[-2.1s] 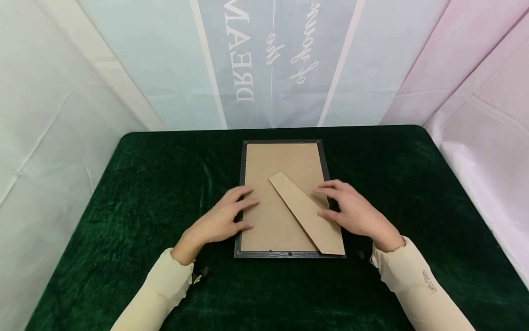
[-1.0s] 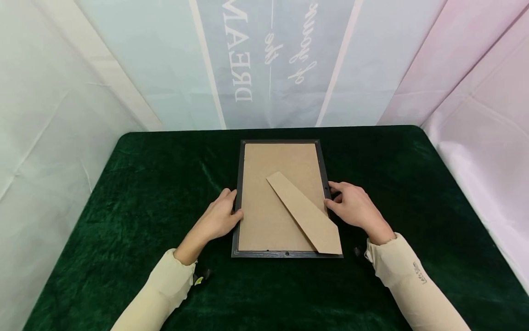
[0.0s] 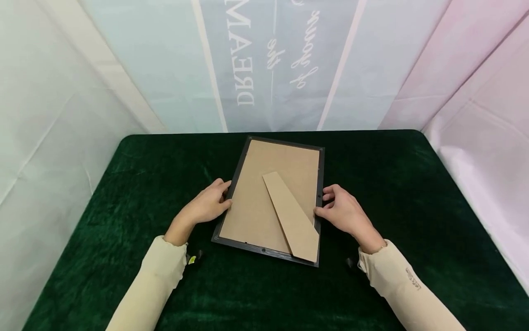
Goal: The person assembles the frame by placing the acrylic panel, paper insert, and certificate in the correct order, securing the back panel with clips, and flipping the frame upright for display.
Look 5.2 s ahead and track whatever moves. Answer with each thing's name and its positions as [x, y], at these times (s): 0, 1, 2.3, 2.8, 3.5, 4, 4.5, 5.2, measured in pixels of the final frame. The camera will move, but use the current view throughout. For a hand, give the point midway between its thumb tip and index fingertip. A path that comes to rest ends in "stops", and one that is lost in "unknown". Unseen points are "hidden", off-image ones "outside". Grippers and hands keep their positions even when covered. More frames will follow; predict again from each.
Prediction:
left hand: [236, 192] [304, 247] [307, 244] [311, 242] [297, 195] [295, 183] [292, 182] [292, 186]
right hand: [325, 201] [324, 201] [325, 201] [326, 200] [316, 221] stops

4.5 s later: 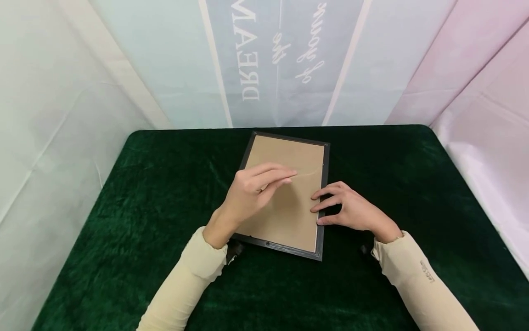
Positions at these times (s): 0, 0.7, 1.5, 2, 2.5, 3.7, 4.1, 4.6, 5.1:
black picture frame with brown back and stand: [279, 189] [279, 189] [278, 190] [278, 190] [279, 188] [280, 188] [279, 188] [282, 190] [292, 188]
left hand: [297, 178] [296, 182] [297, 185] [301, 196] [308, 248] [245, 182] [240, 182] [242, 186] [256, 193]
right hand: [320, 219] [318, 219] [319, 220] [319, 215] [325, 200] [330, 194] [330, 193] [331, 194] [341, 188]

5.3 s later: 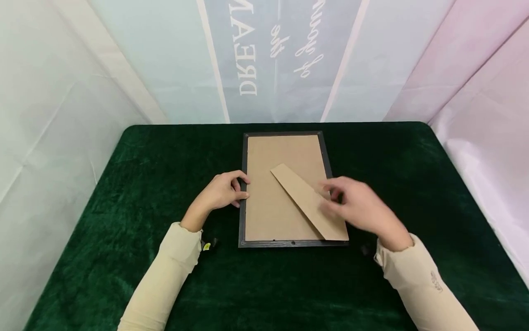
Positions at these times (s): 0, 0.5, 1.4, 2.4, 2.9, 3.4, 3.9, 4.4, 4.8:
right hand: [322, 198] [279, 241] [276, 237] [276, 235] [277, 235] [267, 235] [251, 203] stops

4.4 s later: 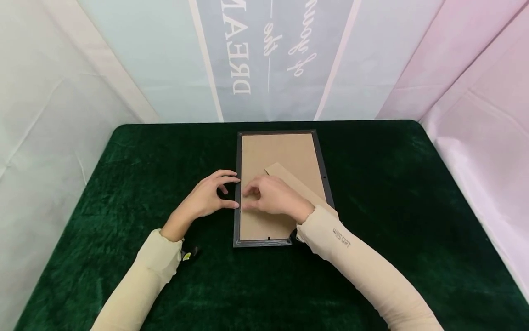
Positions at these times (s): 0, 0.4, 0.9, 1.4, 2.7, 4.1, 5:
right hand: [245, 203] [244, 205] [246, 204] [248, 204] [323, 145] [318, 149] [311, 149]

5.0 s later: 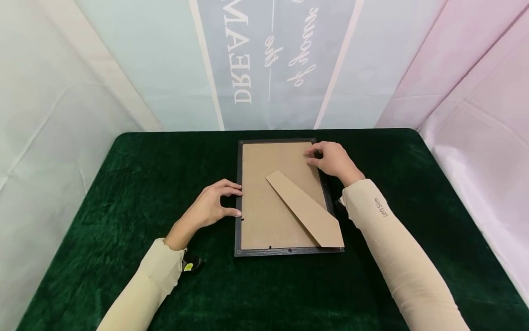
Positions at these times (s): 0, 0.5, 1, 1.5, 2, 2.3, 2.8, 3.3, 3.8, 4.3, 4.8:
left hand: [244, 206] [245, 206] [246, 206] [245, 205] [246, 205] [245, 204] [245, 204] [244, 205] [246, 205] [247, 204] [243, 194]
right hand: [311, 156] [286, 154] [260, 158] [251, 155] [246, 155] [245, 155] [246, 155] [246, 157] [266, 172] [294, 192] [298, 205]

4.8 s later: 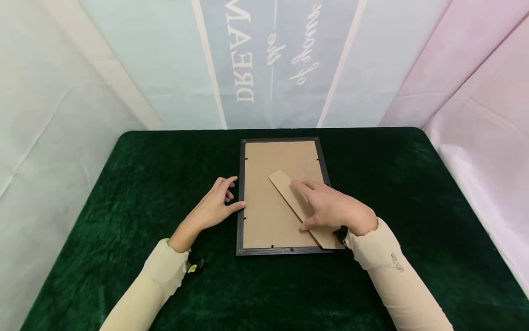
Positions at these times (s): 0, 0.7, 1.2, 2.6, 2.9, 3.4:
left hand: [244, 192] [244, 198] [244, 198] [241, 183] [242, 179] unknown
right hand: [300, 204] [311, 214] [313, 212] [318, 197] [320, 204] unknown

